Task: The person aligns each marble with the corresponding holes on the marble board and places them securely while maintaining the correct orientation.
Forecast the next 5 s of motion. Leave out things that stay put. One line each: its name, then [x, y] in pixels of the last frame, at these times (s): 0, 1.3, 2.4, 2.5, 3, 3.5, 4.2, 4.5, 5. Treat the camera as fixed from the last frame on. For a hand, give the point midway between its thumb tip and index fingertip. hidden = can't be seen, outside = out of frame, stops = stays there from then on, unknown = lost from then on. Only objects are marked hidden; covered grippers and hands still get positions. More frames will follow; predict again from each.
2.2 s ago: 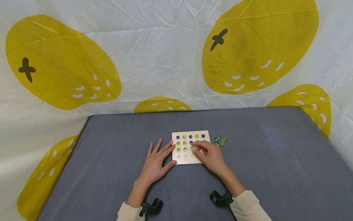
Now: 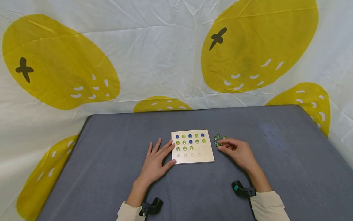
green glass marble: [219, 145] [219, 148] [219, 147] [219, 147] [217, 144] [210, 144] [200, 148] stops
right hand: [222, 146] [222, 149] [222, 148] [222, 148] [219, 146] [213, 146] [203, 150] stops

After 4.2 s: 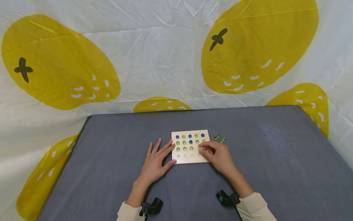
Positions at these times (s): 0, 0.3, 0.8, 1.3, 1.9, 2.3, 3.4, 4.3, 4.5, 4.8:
right hand: [203, 150] [203, 150] [203, 151] [202, 150] [202, 150] [202, 150] [222, 142] [222, 147] stops

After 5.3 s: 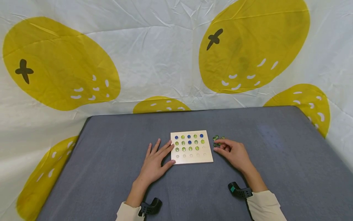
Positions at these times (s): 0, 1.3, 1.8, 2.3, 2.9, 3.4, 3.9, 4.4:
pale green glass marble: [215, 145] [216, 147] [216, 147] [216, 146] [215, 144] [211, 145] [207, 146] [205, 147]
right hand: [219, 147] [219, 149] [219, 149] [219, 147] [217, 145] [214, 146] [210, 148] [208, 149]

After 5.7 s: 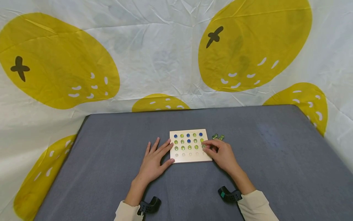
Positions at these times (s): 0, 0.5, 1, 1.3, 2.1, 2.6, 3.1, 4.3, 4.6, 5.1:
right hand: [206, 148] [207, 148] [210, 146] [213, 143] [224, 141] [222, 143] stops

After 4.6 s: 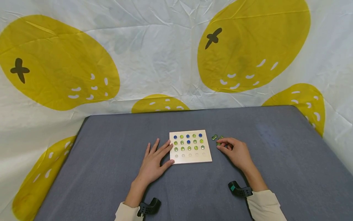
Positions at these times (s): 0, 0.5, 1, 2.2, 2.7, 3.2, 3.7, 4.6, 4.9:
green glass marble: [219, 144] [219, 144] [218, 142] [206, 144] [200, 147] [196, 148] [188, 151] [180, 155] [177, 156]
right hand: [221, 146] [221, 145] [220, 144] [208, 146] [202, 148] [198, 149] [190, 152] [181, 156] [180, 157]

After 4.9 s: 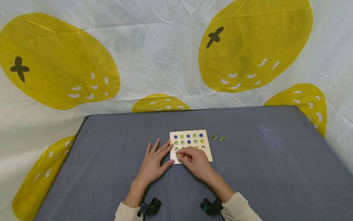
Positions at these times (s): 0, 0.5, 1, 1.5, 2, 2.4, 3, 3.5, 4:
right hand: [180, 157] [180, 157] [180, 157] [179, 156] [179, 156] [179, 156] [179, 156] [181, 154] [195, 143]

